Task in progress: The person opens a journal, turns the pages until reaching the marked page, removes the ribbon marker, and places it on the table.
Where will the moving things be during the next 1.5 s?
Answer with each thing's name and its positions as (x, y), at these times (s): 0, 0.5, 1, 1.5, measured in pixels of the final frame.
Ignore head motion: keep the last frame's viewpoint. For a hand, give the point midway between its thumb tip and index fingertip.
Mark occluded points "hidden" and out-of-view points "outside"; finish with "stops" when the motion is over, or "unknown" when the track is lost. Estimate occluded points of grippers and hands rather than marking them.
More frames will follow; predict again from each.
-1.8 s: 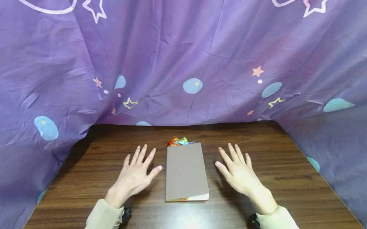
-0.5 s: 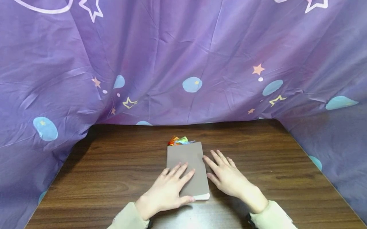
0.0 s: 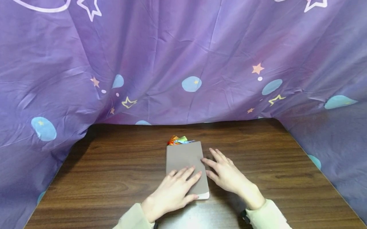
left hand: (205, 182) (204, 184) (201, 182) (191, 171)

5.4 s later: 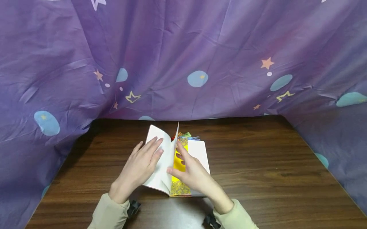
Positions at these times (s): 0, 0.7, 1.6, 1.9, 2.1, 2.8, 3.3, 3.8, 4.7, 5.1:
yellow bookmark with red tassel: (179, 167) (179, 167) (179, 167) (179, 167) (179, 167) (179, 166) (178, 166) (179, 166) (185, 158) (189, 155)
left hand: (168, 144) (173, 151) (168, 157) (167, 158) (167, 157) (166, 156) (166, 155) (167, 155) (163, 156) (161, 157)
right hand: (177, 155) (165, 170) (171, 174) (179, 160) (183, 153) (191, 150) (190, 156) (190, 157) (197, 151) (200, 148)

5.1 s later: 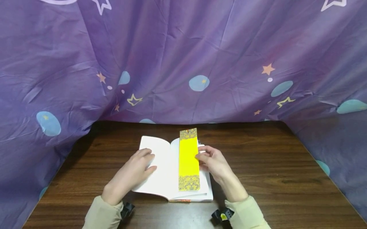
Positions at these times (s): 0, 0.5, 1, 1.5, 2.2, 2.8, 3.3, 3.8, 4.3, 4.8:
yellow bookmark with red tassel: (189, 158) (203, 151) (228, 145) (234, 156) (229, 170) (228, 173) stops
right hand: (200, 152) (215, 145) (238, 138) (242, 149) (237, 163) (238, 167) (236, 163) (222, 157) (205, 175) (203, 180)

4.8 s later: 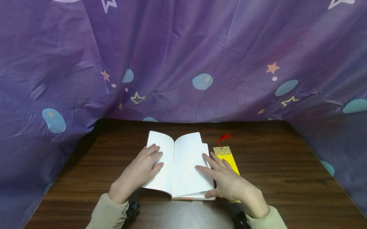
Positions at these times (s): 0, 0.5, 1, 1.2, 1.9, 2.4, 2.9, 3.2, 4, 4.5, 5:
left hand: (168, 158) (168, 158) (167, 157) (167, 156) (162, 146) (164, 158) (163, 161) stops
right hand: (205, 179) (198, 178) (183, 170) (179, 162) (162, 176) (161, 193) (179, 185) (195, 182) (207, 187) (210, 188) (203, 173)

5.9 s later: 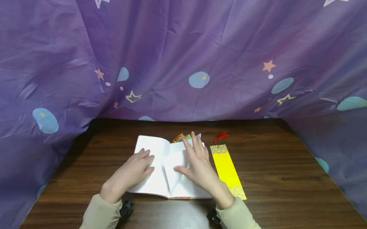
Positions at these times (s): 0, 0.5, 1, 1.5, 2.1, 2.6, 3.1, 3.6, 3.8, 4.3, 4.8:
left hand: (160, 160) (159, 159) (154, 152) (156, 148) (169, 162) (167, 165) stops
right hand: (184, 152) (184, 148) (170, 164) (164, 174) (160, 181) (163, 187) (173, 189) (190, 190) (195, 188) (202, 187) (204, 186)

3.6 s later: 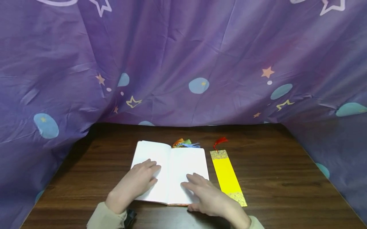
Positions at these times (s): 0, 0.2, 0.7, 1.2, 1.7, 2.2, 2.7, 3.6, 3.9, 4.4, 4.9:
right hand: (190, 195) (194, 194) (202, 193) (203, 192) (201, 176) (188, 159) (163, 171) (158, 185) (159, 189) (175, 188) (194, 189)

